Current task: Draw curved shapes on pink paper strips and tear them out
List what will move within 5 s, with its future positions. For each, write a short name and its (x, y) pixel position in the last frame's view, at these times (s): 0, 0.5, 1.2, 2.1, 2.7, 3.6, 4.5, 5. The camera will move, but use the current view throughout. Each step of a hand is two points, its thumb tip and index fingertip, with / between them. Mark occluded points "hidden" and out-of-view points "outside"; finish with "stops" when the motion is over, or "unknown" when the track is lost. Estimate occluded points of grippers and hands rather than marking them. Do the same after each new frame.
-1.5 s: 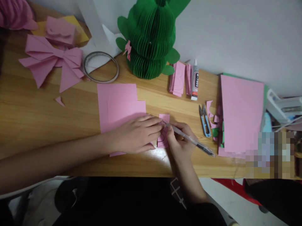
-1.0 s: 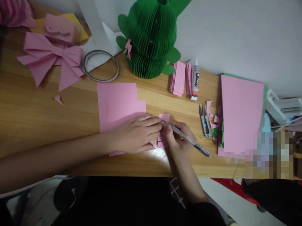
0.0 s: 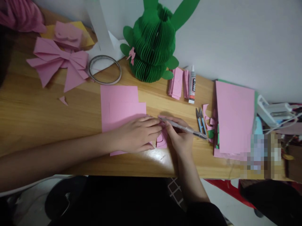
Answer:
clear gel pen: (183, 127) (183, 127) (186, 130) (188, 135) (188, 136) (185, 147) stops
right hand: (166, 122)/(164, 119) (166, 122)/(164, 118) (167, 123)/(167, 121) (168, 127)/(168, 126) (169, 128)/(170, 128) (169, 136)/(169, 135) (166, 137)/(167, 137) (168, 136)/(169, 135)

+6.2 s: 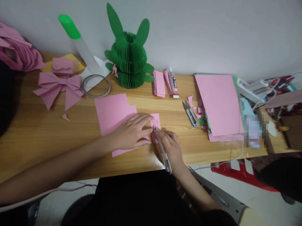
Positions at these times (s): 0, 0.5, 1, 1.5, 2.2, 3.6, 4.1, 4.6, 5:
clear gel pen: (163, 150) (178, 134) (177, 131) (175, 130) (173, 125) (177, 128) (174, 127) (170, 128) (175, 142)
left hand: (150, 140)/(152, 131) (150, 140)/(152, 131) (150, 140)/(151, 132) (150, 141)/(151, 132) (150, 140)/(152, 132) (150, 140)/(151, 133) (149, 140)/(152, 132) (148, 138)/(150, 132) (146, 135)/(153, 130)
right hand: (157, 139)/(152, 130) (163, 127)/(158, 123) (161, 126)/(157, 124) (159, 126)/(156, 123) (157, 123)/(153, 120) (160, 126)/(156, 126) (158, 127)/(154, 126) (156, 128)/(152, 127) (165, 139)/(158, 129)

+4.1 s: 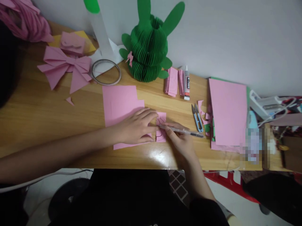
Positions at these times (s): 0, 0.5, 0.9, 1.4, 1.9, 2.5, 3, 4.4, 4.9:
clear gel pen: (182, 131) (176, 131) (180, 145) (165, 153) (165, 151) (166, 152) (170, 155) (181, 140) (183, 141)
left hand: (153, 138)/(156, 131) (152, 136)/(154, 130) (150, 132)/(157, 129) (149, 129)/(152, 127) (153, 128)/(155, 127) (149, 146)/(153, 137) (146, 151)/(153, 139) (146, 153)/(156, 139) (146, 154)/(155, 139)
right hand: (165, 127)/(161, 125) (163, 128)/(159, 126) (170, 140)/(164, 129) (160, 146)/(157, 135) (161, 143)/(158, 132) (163, 139)/(158, 135) (166, 141)/(159, 135) (162, 135)/(159, 132) (163, 134)/(162, 130)

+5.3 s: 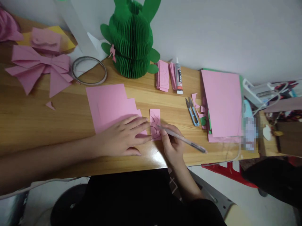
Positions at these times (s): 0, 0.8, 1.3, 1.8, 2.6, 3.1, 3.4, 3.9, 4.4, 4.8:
clear gel pen: (182, 139) (167, 139) (167, 139) (182, 140) (179, 139) (183, 141) (183, 142) (180, 139) (178, 138) (173, 153)
right hand: (162, 132)/(160, 126) (158, 130)/(156, 120) (158, 130)/(155, 120) (167, 131)/(163, 124) (163, 133)/(159, 129) (166, 135)/(160, 134) (166, 136)/(160, 136) (162, 135)/(157, 137) (161, 135)/(158, 136) (162, 140)/(158, 131)

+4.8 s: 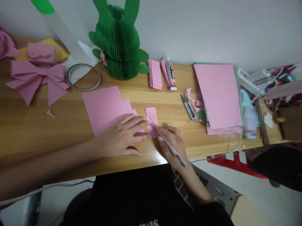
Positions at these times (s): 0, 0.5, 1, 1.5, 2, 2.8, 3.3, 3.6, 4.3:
clear gel pen: (171, 148) (171, 143) (178, 137) (188, 133) (181, 145) (175, 148) (178, 140) (177, 131) (178, 133)
left hand: (142, 155)/(149, 135) (152, 155)/(150, 136) (151, 155)/(154, 134) (151, 154)/(157, 134) (153, 153)/(154, 135) stops
right hand: (159, 137)/(154, 128) (161, 132)/(156, 125) (165, 129)/(159, 122) (171, 127)/(168, 123) (166, 135)/(163, 132) (163, 135)/(160, 131) (162, 130)/(157, 127) (161, 126)/(157, 123) (162, 128)/(158, 126)

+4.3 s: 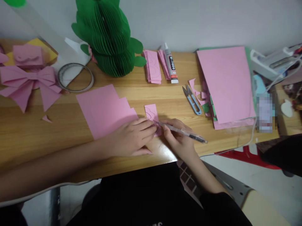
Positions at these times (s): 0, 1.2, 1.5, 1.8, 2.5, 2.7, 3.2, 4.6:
clear gel pen: (181, 131) (184, 140) (184, 143) (182, 143) (186, 138) (186, 137) (185, 141) (185, 143)
left hand: (154, 152)/(155, 134) (153, 149)/(156, 132) (153, 149)/(157, 133) (153, 149)/(157, 133) (153, 147)/(156, 133) (153, 147)/(156, 134) (154, 147)/(156, 134) (152, 146)/(157, 135)
right hand: (163, 126)/(159, 125) (167, 132)/(163, 130) (167, 134)/(162, 132) (167, 135)/(163, 131) (163, 132)/(162, 131) (163, 131)/(162, 129) (163, 133)/(160, 133) (163, 135)/(160, 133)

